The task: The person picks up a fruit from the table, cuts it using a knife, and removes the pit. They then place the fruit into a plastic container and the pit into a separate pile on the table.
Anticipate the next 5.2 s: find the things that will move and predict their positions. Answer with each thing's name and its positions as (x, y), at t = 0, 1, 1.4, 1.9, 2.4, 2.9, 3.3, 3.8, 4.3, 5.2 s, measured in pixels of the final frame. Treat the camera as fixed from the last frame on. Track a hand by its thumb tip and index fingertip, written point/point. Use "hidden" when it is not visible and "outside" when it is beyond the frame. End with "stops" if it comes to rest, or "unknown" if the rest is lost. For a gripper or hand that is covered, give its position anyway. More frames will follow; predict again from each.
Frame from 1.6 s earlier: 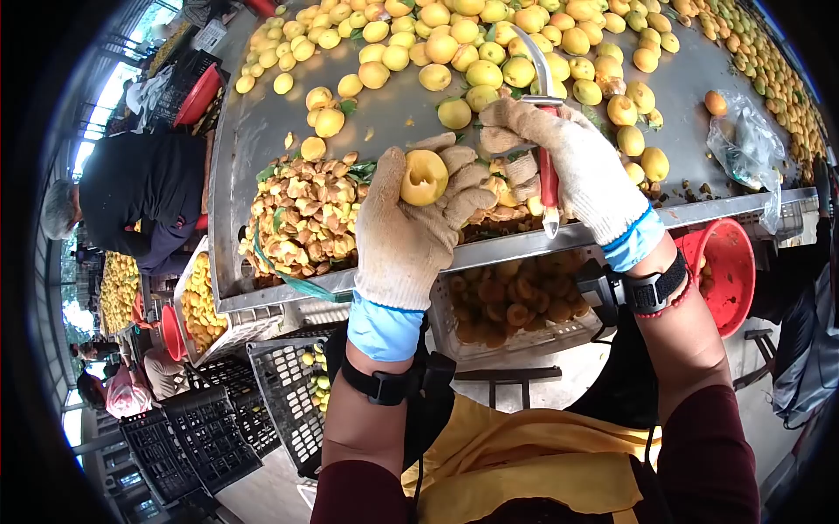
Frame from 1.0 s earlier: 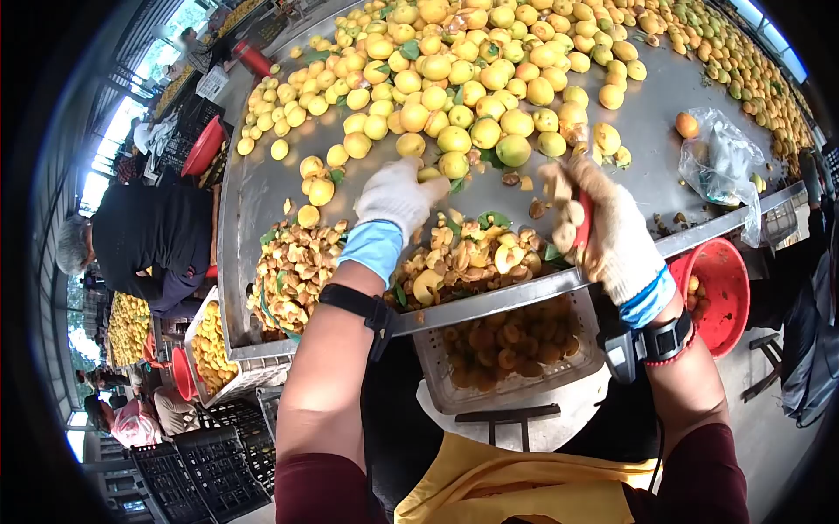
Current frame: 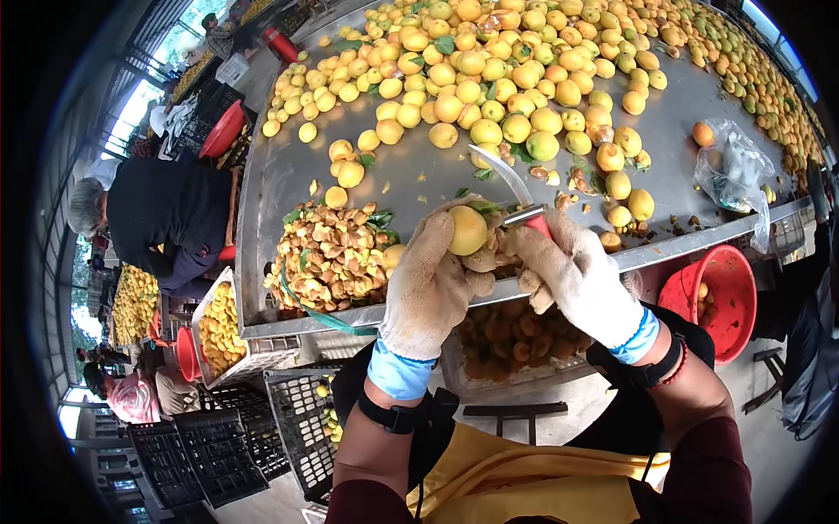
red-handled curved knife: (526, 212) (473, 281) (467, 255) (459, 240) (456, 245) (469, 243) (471, 244) (471, 251) (464, 242) (487, 249)
yellow-green fruit: (465, 231) (441, 248) (436, 225) (431, 221) (425, 216) (431, 220) (441, 221) (449, 230) (452, 224) (461, 230)
left hand: (433, 215)/(475, 202) (403, 234)/(429, 202) (425, 222)/(447, 206) (411, 211)/(446, 194) (389, 206)/(447, 190) (416, 206)/(443, 193) (424, 209)/(447, 197) (422, 211)/(452, 204) (457, 232)/(454, 199) (431, 205)/(475, 208)
right hand: (521, 240)/(513, 256) (473, 306)/(483, 279) (473, 279)/(484, 252) (468, 267)/(478, 237) (464, 274)/(479, 252) (478, 267)/(495, 254) (471, 270)/(491, 255) (475, 278)/(489, 257) (476, 268)/(493, 254) (495, 273)/(518, 264)

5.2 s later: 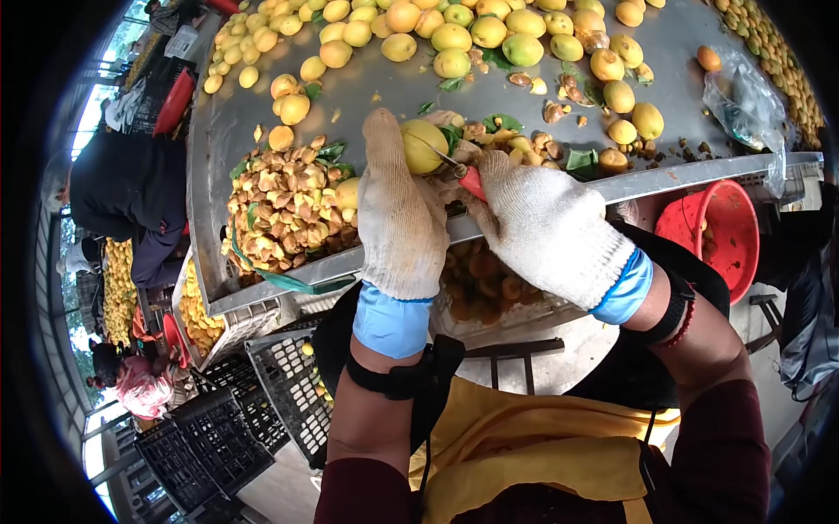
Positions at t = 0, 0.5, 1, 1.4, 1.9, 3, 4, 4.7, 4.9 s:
red-handled curved knife: (460, 170) (462, 162) (557, 42) (431, 181) (404, 210) (422, 298) (574, 116) (751, 73) (758, 74)
yellow-green fruit: (421, 147) (435, 167) (413, 179) (390, 177) (359, 189) (363, 184) (533, 251) hidden hidden
yellow fruit half: hidden hidden (567, 60) (567, 60) (567, 60) (567, 60) (567, 60) (567, 81) (608, 57)
left hand: (373, 117)/(439, 118) (412, 137)/(431, 119) (330, 133)/(420, 109) (357, 132)/(376, 101) (406, 178)/(279, 127) (231, 159)/(435, 108) (538, 254)/(543, 209) (576, 86)/(560, 60) (642, 69)/(627, 61)
right hand: (473, 201)/(503, 188) (465, 212)/(470, 211) (550, 56)/(521, 132) (441, 188)/(429, 223) (405, 224)/(424, 280) (420, 351)/(454, 377) (586, 142)/(595, 138) (739, 64)/(719, 63) (753, 63)/(726, 61)

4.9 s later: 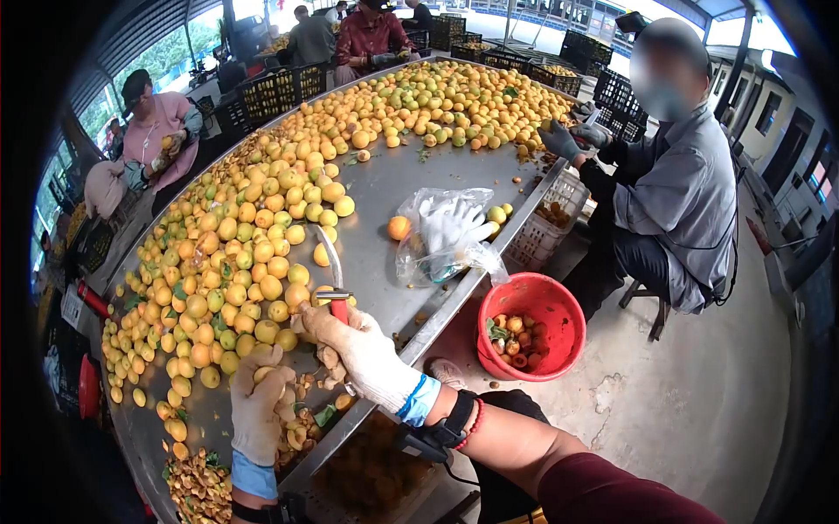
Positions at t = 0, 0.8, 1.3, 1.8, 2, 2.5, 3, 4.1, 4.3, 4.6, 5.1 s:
red-handled curved knife: (337, 296) (240, 386) (220, 401) (215, 388) (212, 391) (229, 378) (256, 358) (246, 486) (250, 485) (244, 476) (253, 516)
yellow fruit half: (266, 377) (282, 475) (277, 474) (262, 451) (236, 444) (209, 452) hidden hidden hidden hidden hidden
yellow fruit: (233, 482) (233, 482) (233, 482) (233, 482) (233, 482) (233, 482) (234, 483) (260, 474) (260, 479) (254, 479) (262, 472)
left hand: (280, 374)/(282, 363) (228, 450)/(260, 450) (223, 448)/(251, 445) (218, 430)/(247, 428) (196, 432)/(234, 429) (199, 451)/(203, 433) (213, 480)/(210, 469) (231, 489)/(228, 455) (216, 497)/(227, 461) (221, 495)/(224, 466) (242, 477)/(234, 464)
right hand: (315, 309)/(308, 323) (220, 394)/(221, 415) (208, 410)/(206, 426) (206, 390)/(211, 422) (204, 412)/(215, 425) (229, 403)/(237, 401) (251, 385)/(254, 381) (249, 500)/(256, 500) (250, 495)/(258, 505) (248, 489)/(252, 501) outside/(266, 518)

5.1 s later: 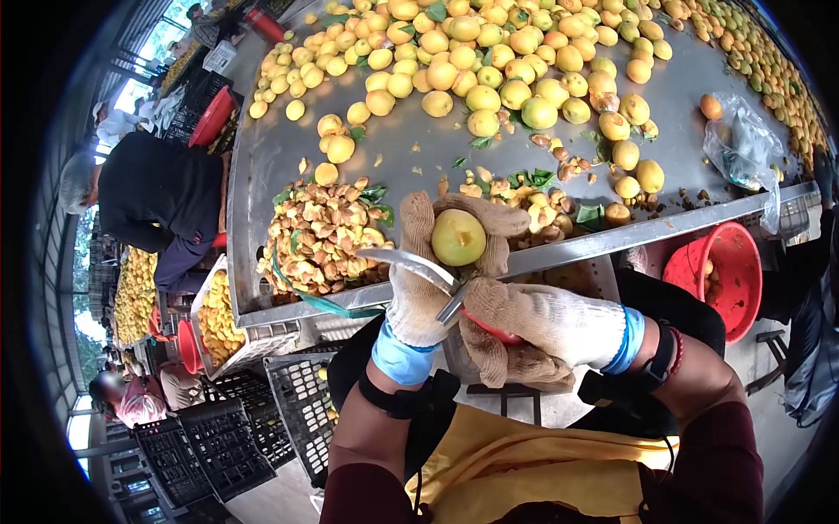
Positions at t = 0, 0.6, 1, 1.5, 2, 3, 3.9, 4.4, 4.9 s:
red-handled curved knife: (458, 296) (487, 264) (477, 243) (467, 257) (462, 265) (456, 235) (470, 236) stops
yellow fruit: (458, 237) (430, 233) (419, 218) (424, 223) (423, 223) (419, 196) (434, 200) (437, 199) (448, 206)
left hand: (469, 229)/(464, 206) (358, 207)/(433, 180) (379, 201)/(420, 173) (395, 218)/(443, 173) (360, 209)/(453, 170) (379, 192)/(444, 166) (397, 184)/(445, 164) (402, 183)/(453, 176) (423, 185)/(458, 178)
right hand: (489, 325)/(468, 307) (484, 290)/(479, 306) (467, 271)/(469, 305) (459, 284)/(455, 306) (457, 281)/(459, 319) (444, 256)/(458, 289) (459, 254)/(476, 282) (461, 249)/(469, 235) (466, 250)/(471, 219)

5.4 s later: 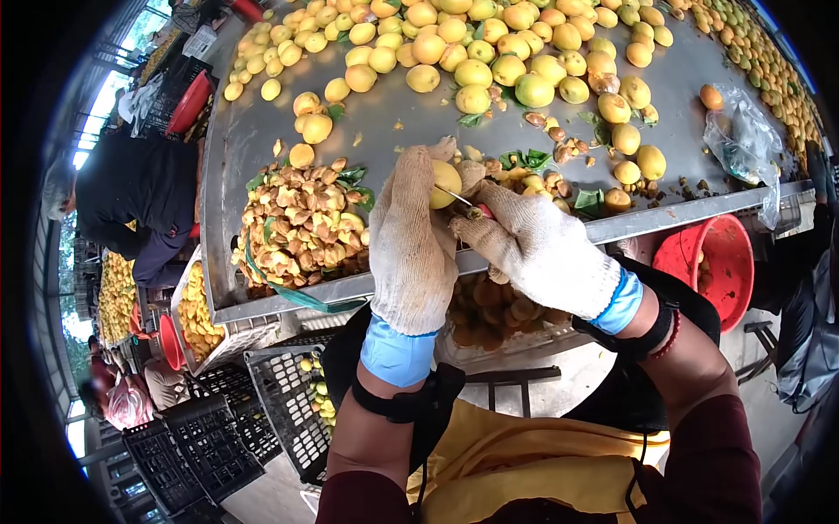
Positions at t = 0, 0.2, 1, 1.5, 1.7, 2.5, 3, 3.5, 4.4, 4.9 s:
red-handled curved knife: (473, 207) (468, 209) (473, 210) (482, 230) (486, 227) (476, 211) (469, 224) (508, 156) (504, 154) (523, 254)
yellow fruit: (440, 183) (435, 181) (446, 187) (415, 185) (423, 184) (445, 185) (457, 194) (479, 216) (456, 207) (408, 212)
left hand: (405, 157)/(451, 149) (386, 159)/(445, 141) (430, 177)/(457, 159) (399, 171)/(442, 158) (386, 163)/(432, 156) (413, 155)/(455, 172) (409, 172)/(469, 150) (516, 219)/(458, 151) (447, 191)/(458, 156) (362, 178)/(434, 159)
right hand: (462, 227)/(473, 209) (459, 228)/(456, 229) (471, 225)/(455, 245) (464, 249)/(476, 245) (468, 246)/(487, 237) (461, 230)/(465, 214) (466, 290)/(459, 256) (494, 184)/(502, 196) (480, 249)/(472, 171) (499, 290)/(507, 284)

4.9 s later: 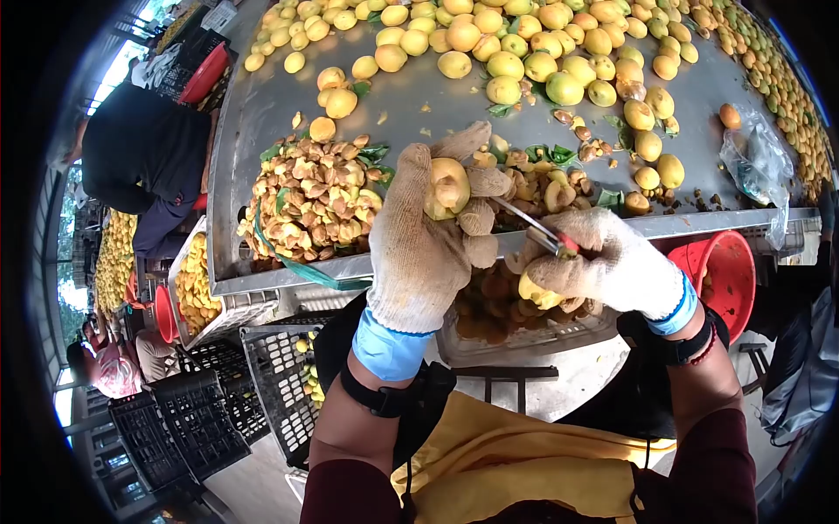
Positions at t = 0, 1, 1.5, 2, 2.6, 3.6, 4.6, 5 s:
red-handled curved knife: (556, 241) (718, 128) (673, 80) (661, 90) (588, 52) (694, 84) (597, 134) (555, 166)
yellow fruit: (444, 187) (560, 233) (556, 229) (554, 247) (473, 111) hidden hidden hidden
green fruit: (565, 88) (565, 88) (565, 88) (565, 88) (565, 88) (565, 88) (533, 124) (510, 145)
left hand: (400, 148)/(477, 137) (535, 183)/(567, 187) (561, 230)/(569, 187) (565, 217)/(577, 215) (457, 73)/(493, 98) (556, 114)/(550, 107) (474, 95)/(531, 90) (491, 139)/(496, 113)
right hand: (532, 274)/(536, 271) (628, 151)/(556, 86) (569, 137)/(573, 49) (618, 114)/(566, 91) (541, 52)/(526, 76) (689, 87)/(665, 97) (602, 153)/(570, 185) (534, 222)/(528, 191)

